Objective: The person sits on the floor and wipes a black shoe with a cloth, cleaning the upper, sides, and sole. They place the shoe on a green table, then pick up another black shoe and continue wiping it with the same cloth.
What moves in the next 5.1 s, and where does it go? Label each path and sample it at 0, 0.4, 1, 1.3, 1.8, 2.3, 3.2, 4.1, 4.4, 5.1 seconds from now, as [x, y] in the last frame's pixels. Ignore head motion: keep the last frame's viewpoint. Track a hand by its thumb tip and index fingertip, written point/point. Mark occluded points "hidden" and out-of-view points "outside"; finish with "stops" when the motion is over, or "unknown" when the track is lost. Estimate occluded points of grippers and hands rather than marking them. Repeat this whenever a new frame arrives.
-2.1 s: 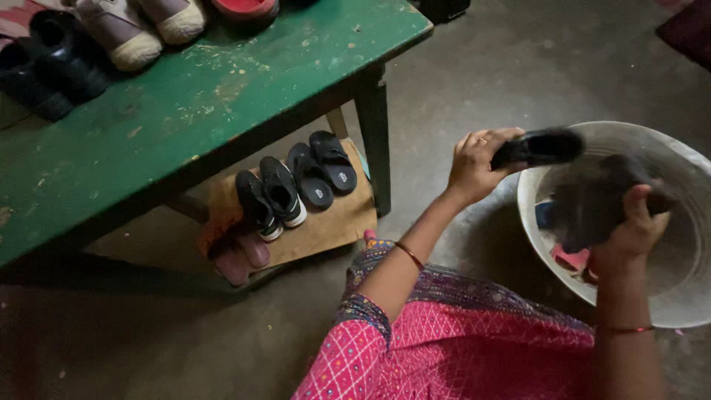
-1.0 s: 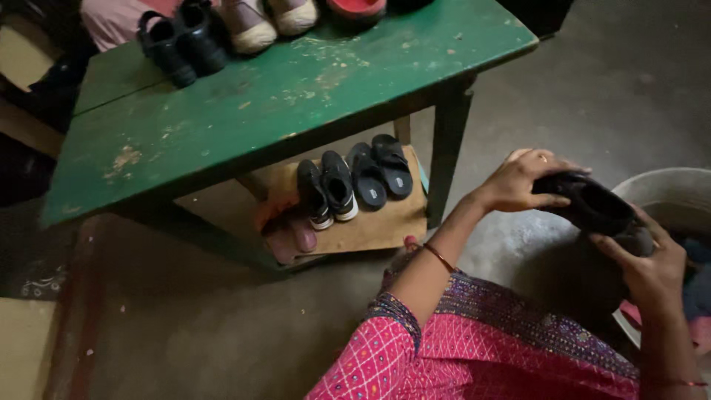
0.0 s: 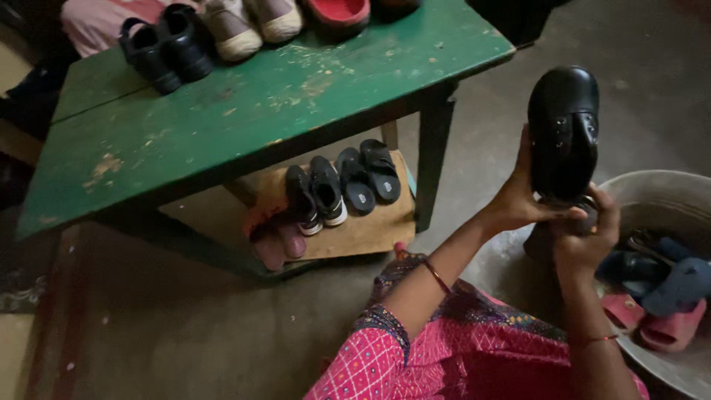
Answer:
black leather lace-up shoe: [563, 131] [527, 97] [495, 33] [495, 34] [496, 32] [508, 41] [497, 37] stops
black leather lace-up shoe: [638, 270] [638, 270] [638, 270] [638, 270] [638, 270] [638, 270] [638, 270] [638, 270] [638, 270] [683, 229]
dark grey cloth: [564, 226] [568, 212] [582, 183] [548, 131] [539, 128] [609, 234] [708, 353] [601, 326] [595, 315] outside
left hand: [583, 219]/[517, 123] [564, 170]/[501, 92] [543, 50]/[451, 29] [538, 66]/[472, 71] [528, 52]/[478, 72] [524, 64]/[476, 46] [597, 253]/[575, 221] [579, 246]/[558, 219] [577, 242]/[555, 215] [601, 258]/[593, 212]
right hand: [566, 201]/[588, 190] [558, 198]/[587, 188] [582, 162]/[617, 146] [524, 112]/[579, 46] [515, 109]/[537, 46] [596, 208]/[630, 173] [705, 330]/outside [591, 287]/[610, 274] [596, 279]/[622, 276] outside

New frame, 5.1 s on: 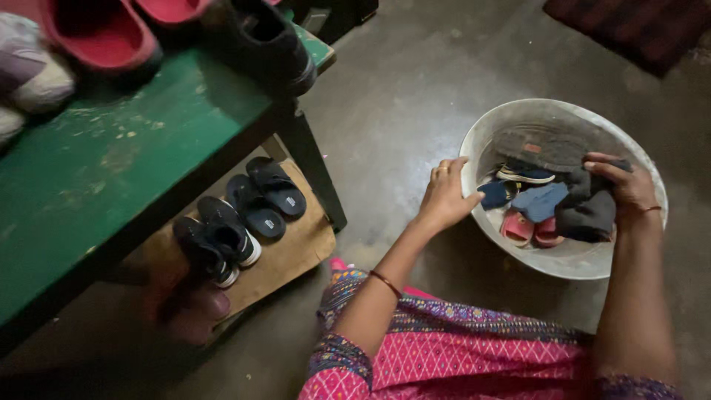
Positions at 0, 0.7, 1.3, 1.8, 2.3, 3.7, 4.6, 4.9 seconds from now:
black leather lace-up shoe: [541, 148] [477, 159] [492, 180] [487, 194] [483, 186] [466, 202] [476, 172] [451, 152]
dark grey cloth: [587, 208] [551, 204] [559, 171] [519, 195] [507, 184] [492, 177] [521, 174] [482, 186]
left hand: [480, 196]/[463, 156] [471, 167]/[479, 161] [465, 165]/[491, 179] [478, 175]/[470, 214] [466, 179]/[467, 187] [483, 219]/[462, 196] [456, 158]/[460, 192] [416, 135]/[460, 147]
right hand: [592, 168]/[591, 158] [576, 177]/[573, 173] [539, 174]/[573, 149] [523, 192]/[532, 173] [492, 210]/[473, 187] [470, 204]/[464, 191] [510, 180]/[517, 158] [470, 204]/[483, 182]

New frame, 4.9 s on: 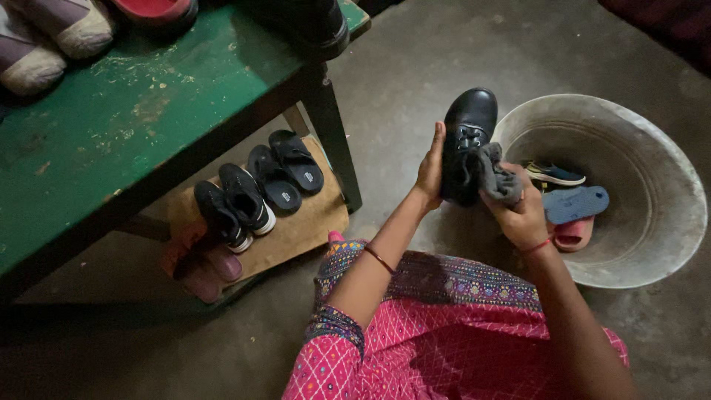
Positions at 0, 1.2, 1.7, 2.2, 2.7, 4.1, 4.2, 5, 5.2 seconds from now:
black leather lace-up shoe: [468, 142] [470, 134] [501, 164] [458, 133] [504, 170] [515, 143] [520, 146] [516, 174] [513, 165]
dark grey cloth: [499, 176] [473, 195] [570, 162] [447, 209] [560, 167] [546, 214] [556, 215] [570, 169] [566, 157]
left hand: [435, 124]/[476, 137] [436, 128]/[455, 120] [467, 138]/[490, 158] [422, 123]/[461, 128] [475, 143]/[504, 157] [449, 125]/[462, 113] [454, 138]/[465, 122] [496, 204]/[499, 173] [492, 197]/[492, 167]
right hand: [486, 193]/[499, 171] [481, 207]/[481, 182] [550, 155]/[582, 141] [455, 213]/[462, 190] [546, 162]/[565, 156] [569, 175]/[548, 160] [583, 175]/[553, 150] [567, 158]/[585, 151] [560, 167]/[586, 147]

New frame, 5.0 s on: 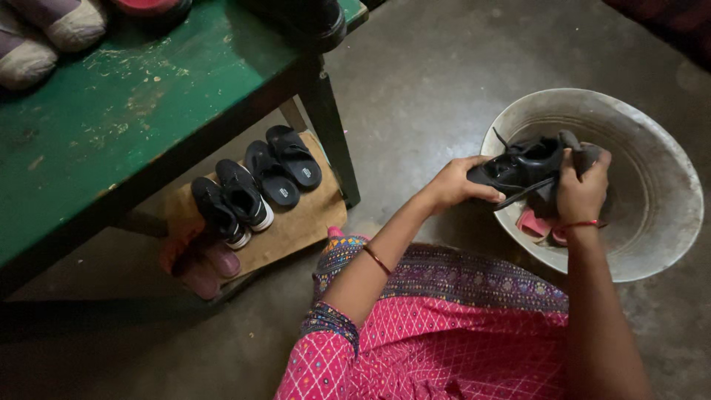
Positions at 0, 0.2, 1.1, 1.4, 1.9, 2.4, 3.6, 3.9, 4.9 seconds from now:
black leather lace-up shoe: [518, 169] [516, 160] [517, 169] [501, 156] [499, 142] [506, 145] [501, 141] [526, 165] [524, 139]
dark grey cloth: [572, 164] [569, 152] [567, 157] [528, 165] [515, 171] [525, 165] [525, 166] [588, 162] [556, 190]
left hand: [498, 199]/[501, 169] [494, 192]/[494, 163] [499, 198]/[505, 154] [497, 189]/[496, 146] [493, 182]/[489, 137] [496, 183]/[491, 132] [499, 172]/[495, 145] [499, 190]/[510, 159] [450, 127]/[447, 135]
right hand: [569, 153]/[587, 147] [562, 162]/[589, 142] [558, 164]/[580, 145] [529, 177]/[537, 154] [507, 180]/[522, 162] [525, 170]/[535, 149] [525, 172]/[533, 155] [589, 140]/[602, 129] [573, 149]/[572, 135]

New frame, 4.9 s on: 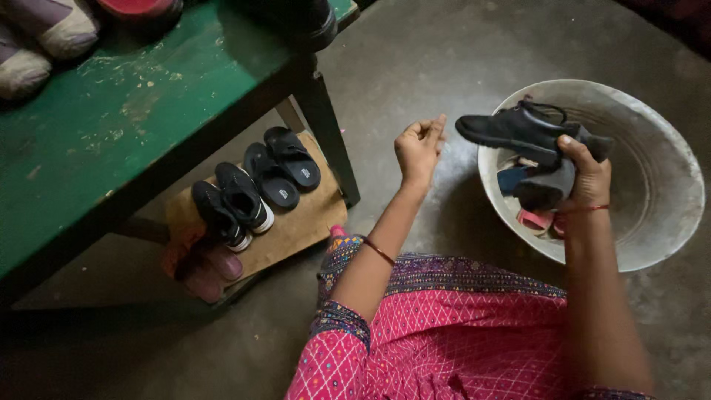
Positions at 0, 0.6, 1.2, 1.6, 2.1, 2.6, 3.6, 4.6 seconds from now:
black leather lace-up shoe: [517, 133] [471, 123] [491, 134] [475, 125] [480, 128] [477, 124] [486, 129] [496, 160]
dark grey cloth: [550, 183] [486, 178] [513, 154] [490, 172] [503, 167] [510, 172] [510, 174] [531, 158]
left hand: [444, 124]/[441, 132] [449, 116]/[478, 128] [457, 130]/[474, 141] [439, 122]/[464, 137] [459, 133]/[458, 132] [473, 160]/[453, 128] [473, 131]/[468, 132] [495, 192]/[494, 160]
right hand: [565, 143]/[564, 128] [471, 182]/[489, 161] [505, 169]/[524, 135] [496, 179]/[497, 157] [495, 167]/[508, 150] [509, 160]/[524, 145] [504, 160]/[516, 149] [528, 160]/[540, 145]

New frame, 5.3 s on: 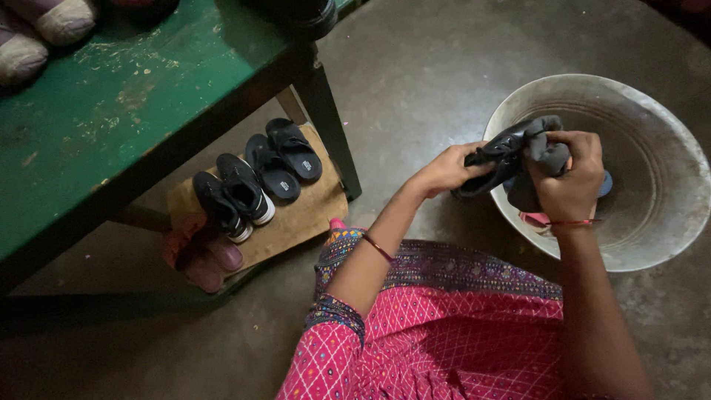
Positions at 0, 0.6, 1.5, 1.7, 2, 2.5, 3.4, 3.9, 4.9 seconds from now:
black leather lace-up shoe: [495, 159] [495, 161] [487, 178] [474, 186] [480, 176] [472, 185] [474, 193] [486, 183] [463, 213]
dark grey cloth: [539, 156] [542, 154] [536, 166] [522, 167] [538, 169] [520, 170] [529, 180] [534, 178] [515, 183]
left hand: [494, 168]/[501, 154] [494, 147]/[503, 155] [492, 152]/[489, 144] [492, 153]/[496, 172] [482, 144]/[492, 160] [481, 146]/[483, 160] [489, 158]/[482, 158] [495, 197]/[508, 150] [482, 180]/[497, 123]
right hand: [532, 156]/[548, 143] [526, 153]/[556, 132] [517, 168]/[541, 135] [504, 169]/[528, 140] [541, 145]/[542, 138] [508, 166]/[525, 146] [517, 170]/[530, 151] [522, 165]/[538, 148] [505, 177]/[516, 156]

